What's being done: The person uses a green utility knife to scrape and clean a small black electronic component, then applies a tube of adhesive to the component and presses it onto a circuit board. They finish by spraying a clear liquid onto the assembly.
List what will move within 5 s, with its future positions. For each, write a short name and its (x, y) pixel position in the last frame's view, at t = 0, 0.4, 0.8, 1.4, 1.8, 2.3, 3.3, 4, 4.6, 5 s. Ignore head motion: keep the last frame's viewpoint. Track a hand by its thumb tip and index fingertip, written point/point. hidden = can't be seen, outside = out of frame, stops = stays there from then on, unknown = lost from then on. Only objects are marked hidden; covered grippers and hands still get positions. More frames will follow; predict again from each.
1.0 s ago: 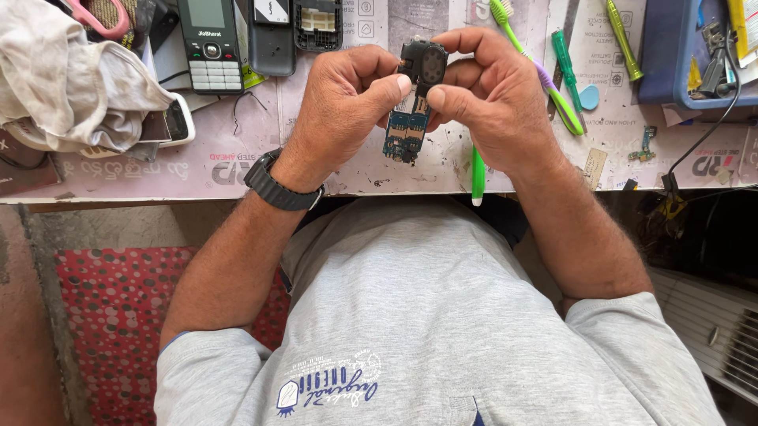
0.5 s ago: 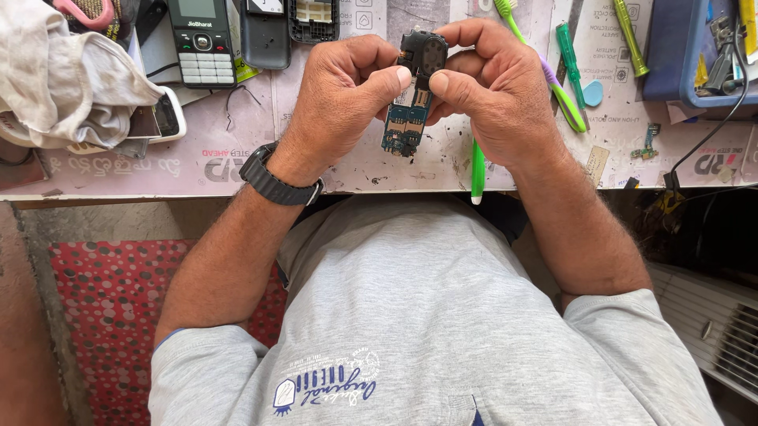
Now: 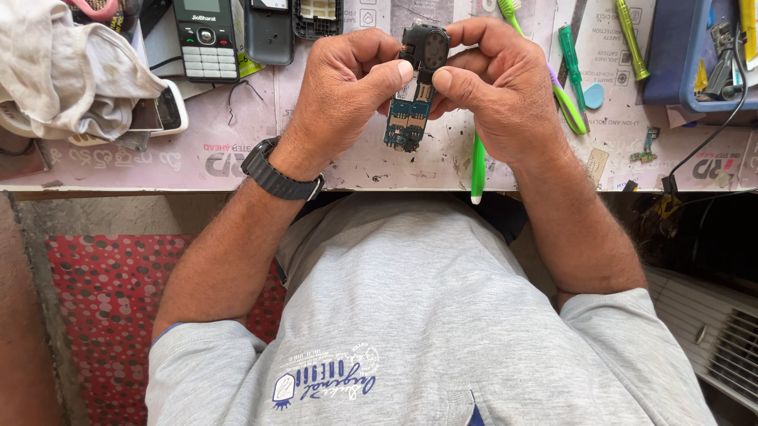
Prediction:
phone circuit board with black speaker: (415, 89) (419, 87) (420, 87) (419, 88) (415, 94) (417, 93) (407, 77) (392, 63) (373, 18) (373, 15)
clear spray bottle: hidden hidden outside outside outside outside outside outside (545, 117) (515, 119)
left hand: (406, 69)/(413, 68) (408, 65)/(415, 68) (410, 55)/(417, 68) (410, 59)/(417, 67) (409, 50)/(412, 67) (401, 38)/(415, 52) outside/(455, 21) outside/(435, 4) outside outside
right hand: (444, 77)/(437, 40) (447, 73)/(440, 38) (450, 70)/(441, 36) (430, 96)/(444, 11) (426, 101)/(433, 28) (426, 99)/(434, 24) (429, 56)/outside outside (607, 127)/outside (493, 138)/outside

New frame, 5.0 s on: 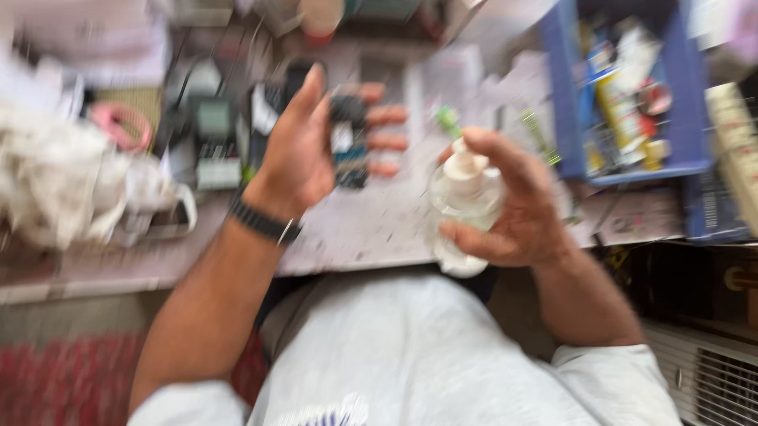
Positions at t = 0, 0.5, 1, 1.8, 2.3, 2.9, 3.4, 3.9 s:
clear spray bottle: (464, 211) (436, 214) (433, 214) (436, 192) (440, 192) (451, 179) (542, 108) (501, 80)
left hand: (304, 71)/(379, 91) (311, 73)/(382, 92) (315, 79)/(382, 93) (315, 75)/(381, 93) (315, 75)/(381, 93) (315, 75)/(381, 94) (309, 76)/(377, 99) (304, 87)/(370, 106)
right hand: (450, 228)/(472, 129) (409, 227)/(413, 150) (402, 225)/(403, 158) (407, 208)/(414, 135) (411, 208)/(419, 135) (415, 195)/(432, 125) (543, 93)/(667, 25) unknown

